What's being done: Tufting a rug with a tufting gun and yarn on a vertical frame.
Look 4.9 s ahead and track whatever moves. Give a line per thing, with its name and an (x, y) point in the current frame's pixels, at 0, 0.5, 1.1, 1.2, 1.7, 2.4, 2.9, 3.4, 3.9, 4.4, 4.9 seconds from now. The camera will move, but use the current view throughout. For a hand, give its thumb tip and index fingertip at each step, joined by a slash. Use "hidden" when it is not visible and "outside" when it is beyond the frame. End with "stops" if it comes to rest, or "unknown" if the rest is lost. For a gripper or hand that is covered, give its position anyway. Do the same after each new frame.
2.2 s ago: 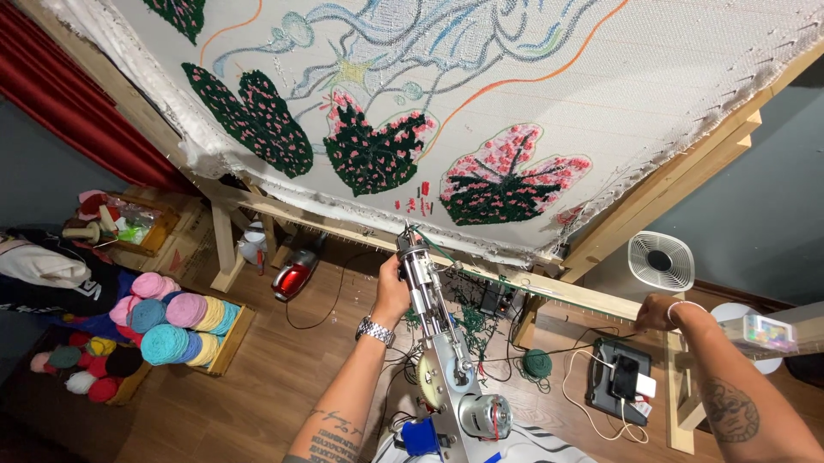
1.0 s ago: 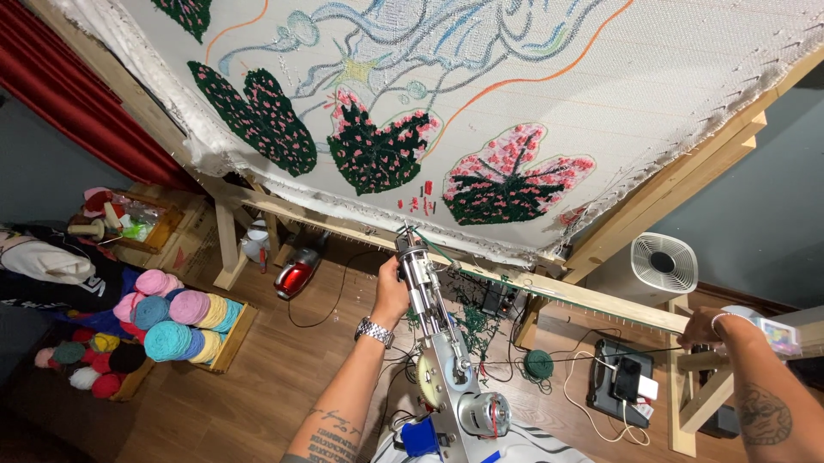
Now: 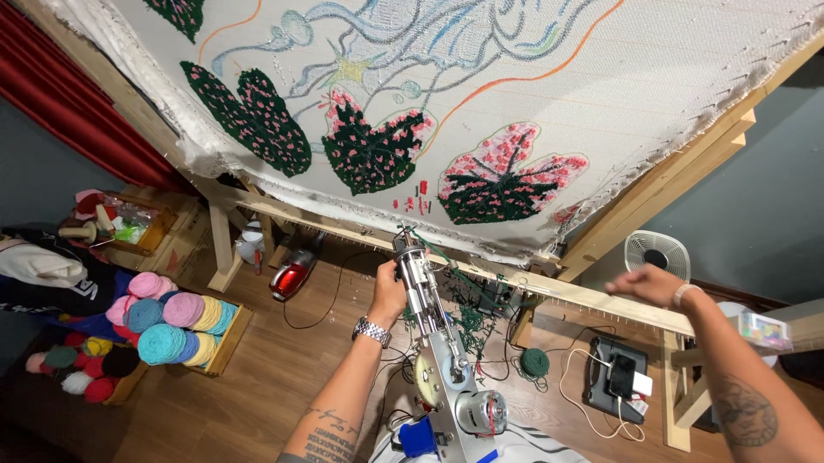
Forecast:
silver and blue tufting gun: (440, 359) (440, 361) (441, 362) (442, 363) (434, 360) (472, 246) (513, 225) (498, 200) (468, 201) (483, 194) (549, 201)
green yarn strand: (451, 265) (452, 269) (433, 252) (434, 255) (417, 255) (369, 199) (417, 159) (417, 113) (397, 125) (400, 124) (454, 134)
left hand: (420, 268)/(425, 264) (425, 277)/(433, 259) (423, 278)/(432, 266) (428, 279)/(431, 269) (404, 272)/(413, 268) (386, 236)/(385, 236) (428, 212)/(435, 217) (423, 186)/(427, 170) (404, 202)/(411, 198) (404, 192)/(413, 189) (461, 194)/(472, 198)
right hand: (611, 287)/(611, 294) (467, 275)/(487, 285) (459, 268)/(440, 257) (455, 269)/(443, 260) (470, 313)/(460, 296) (516, 291)/(511, 295) (567, 270)/(551, 266) (534, 256)/(530, 239) (497, 251)/(496, 248) (524, 238)/(517, 238) (622, 271)/(605, 255)

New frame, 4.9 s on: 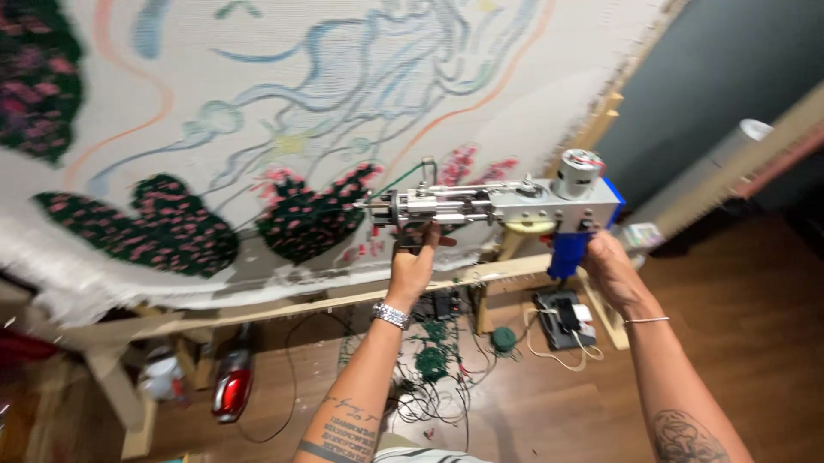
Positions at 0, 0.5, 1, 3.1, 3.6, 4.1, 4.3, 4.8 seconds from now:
silver and blue tufting gun: (512, 207) (573, 254) (615, 404) (561, 412) (491, 344) (409, 278) (409, 264) (439, 231)
dark green yarn ball: hidden hidden hidden hidden hidden hidden (427, 448) (555, 376)
green yarn strand: (406, 176) (496, 192) (566, 309) (486, 345) (409, 283) (346, 234) (341, 221) (369, 193)
left hand: (436, 229)/(443, 228) (497, 249)/(504, 249) (538, 362)/(543, 366) (493, 420)/(496, 409) (416, 356)/(423, 344) (355, 291)/(363, 285) (353, 277)/(359, 272) (385, 241)/(389, 241)
right hand: (597, 243)/(566, 233) (594, 306)/(607, 288) outside unknown

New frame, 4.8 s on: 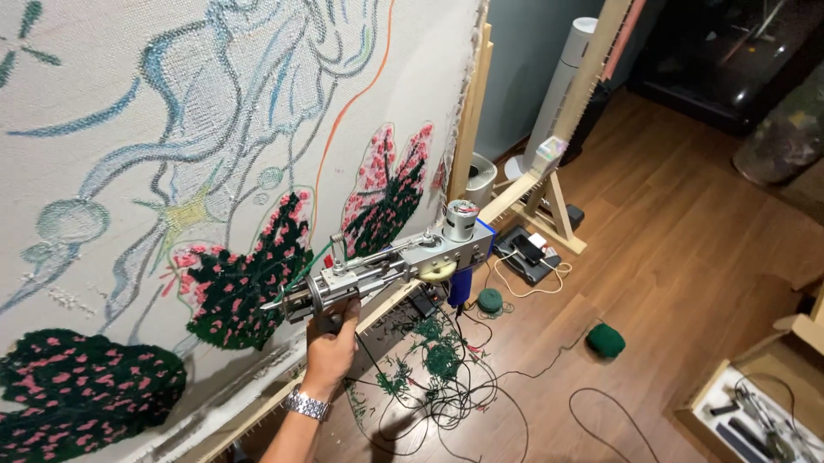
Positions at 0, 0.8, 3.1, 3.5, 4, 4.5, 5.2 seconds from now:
silver and blue tufting gun: (407, 262) (415, 231) (347, 271) (337, 247) (327, 254) (323, 270) (332, 285)
green yarn strand: (309, 265) (328, 229) hidden hidden hidden (269, 390) (286, 390)
left hand: (358, 307)/(360, 302) (364, 271)/(365, 272) (293, 309)/(279, 286) (267, 310)/(283, 302) (257, 322)/(271, 311) (247, 340)/(262, 326) (264, 339)/(280, 332)
right hand: (339, 324)/(359, 304) (337, 283)/(365, 266) unknown

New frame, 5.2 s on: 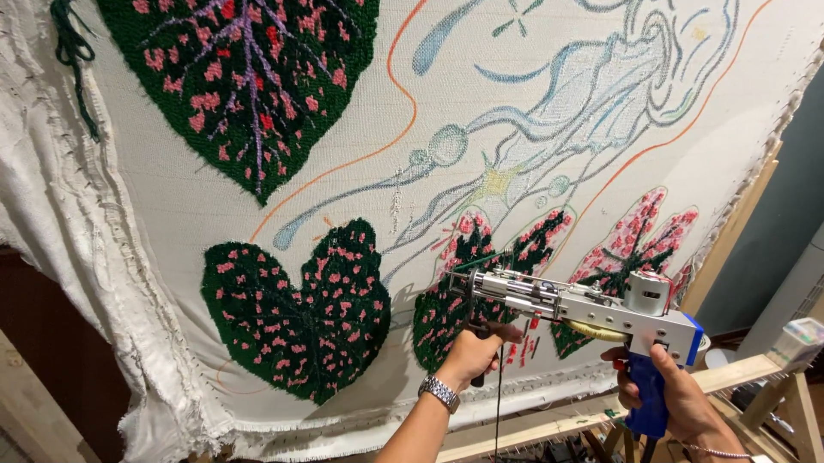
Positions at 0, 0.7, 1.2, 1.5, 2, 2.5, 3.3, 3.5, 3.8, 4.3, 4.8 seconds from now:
silver and blue tufting gun: (586, 314) (573, 361) (556, 358) (554, 359) (545, 353) (549, 353) (531, 348) (531, 348) stops
green yarn strand: (500, 392) (494, 423) (473, 420) (479, 422) (469, 418) (475, 420) (458, 414) (461, 414) (460, 416) (465, 415) (480, 413)
left hand: (505, 332)/(518, 334) (500, 357)/(501, 366) (490, 357)/(486, 373) (487, 357)/(488, 369) (481, 352)/(483, 356) (480, 352)/(486, 355) (466, 334)/(469, 343) (468, 337)/(468, 347) (466, 339)/(470, 339) stops
right hand: (655, 344)/(608, 354) (600, 424)/(598, 415) (585, 419)/(581, 416) (584, 418)/(580, 419) (575, 411)/(571, 412) (576, 408)/(570, 406) (548, 401)/(543, 398) (548, 400)/(544, 399) (554, 396)/(547, 396) (580, 381)/(554, 382) (590, 381)/(559, 384)

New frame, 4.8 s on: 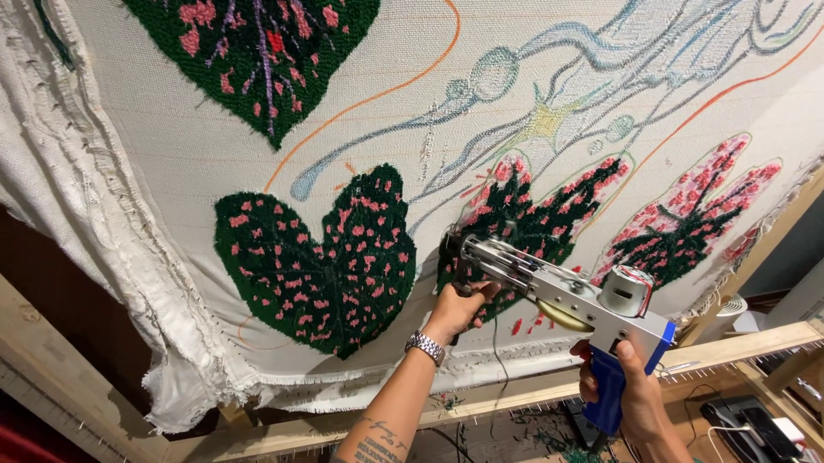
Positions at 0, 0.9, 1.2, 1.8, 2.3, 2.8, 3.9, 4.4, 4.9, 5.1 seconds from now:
silver and blue tufting gun: (569, 301) (623, 320) (625, 318) (621, 321) (595, 315) (576, 307) (570, 297) (571, 295) (590, 300) (610, 304)
green yarn strand: (502, 367) (522, 381) (527, 382) (528, 383) (506, 380) (500, 373) (496, 358) (514, 358) (520, 360) (511, 367)
left hand: (496, 289)/(497, 290) (530, 312)/(542, 308) (534, 314)/(544, 313) (537, 318)/(544, 319) (514, 323)/(521, 326) (502, 315)/(510, 317) (507, 297)/(505, 298) (499, 291)/(505, 283) (517, 300)/(511, 280) (522, 309)/(524, 288)
right hand: (628, 343)/(590, 342) (711, 379)/(639, 367) (685, 376)/(648, 375) (655, 380)/(647, 383) (626, 371)/(622, 377) (605, 364)/(598, 368) (595, 349)/(578, 344) (596, 343)/(584, 344) (623, 351)/(610, 349) (645, 356)/(630, 349)

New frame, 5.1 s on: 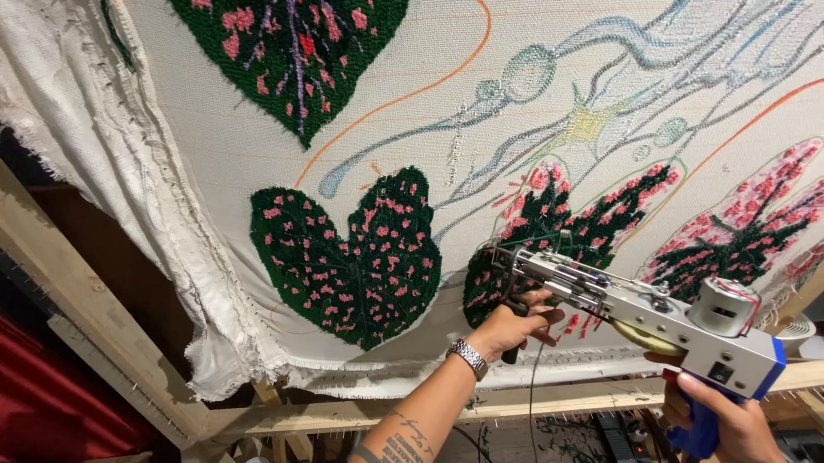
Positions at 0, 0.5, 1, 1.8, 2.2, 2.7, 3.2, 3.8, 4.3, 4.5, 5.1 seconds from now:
silver and blue tufting gun: (646, 320) (658, 315) (636, 316) (616, 303) (616, 302) (643, 314) (683, 323) (721, 316) (713, 341) (714, 343) (695, 338)
green yarn strand: (533, 376) (543, 375) (537, 373) (532, 367) (537, 369) (544, 376) (564, 379) (609, 371) (585, 379) (576, 379) (583, 375)
left hand: (549, 317)/(553, 295) (552, 321)/(561, 324) (545, 330)/(545, 337) (543, 310)/(537, 314) (538, 305)/(542, 303) (554, 317)/(543, 288) (573, 321)/(586, 320) (475, 258)/(477, 224) (477, 248)/(463, 231) (475, 245)/(466, 239) (469, 257)/(465, 254)
right hand: (683, 380)/(666, 370) (698, 378)/(671, 360) (674, 376)/(660, 377) (645, 361)/(631, 358) (645, 362)/(628, 363) (680, 374)/(664, 373) (720, 391)/(687, 372) (762, 395)/(727, 393) (754, 416)/(728, 396) (758, 418)/(736, 390) (740, 408)/(714, 387)

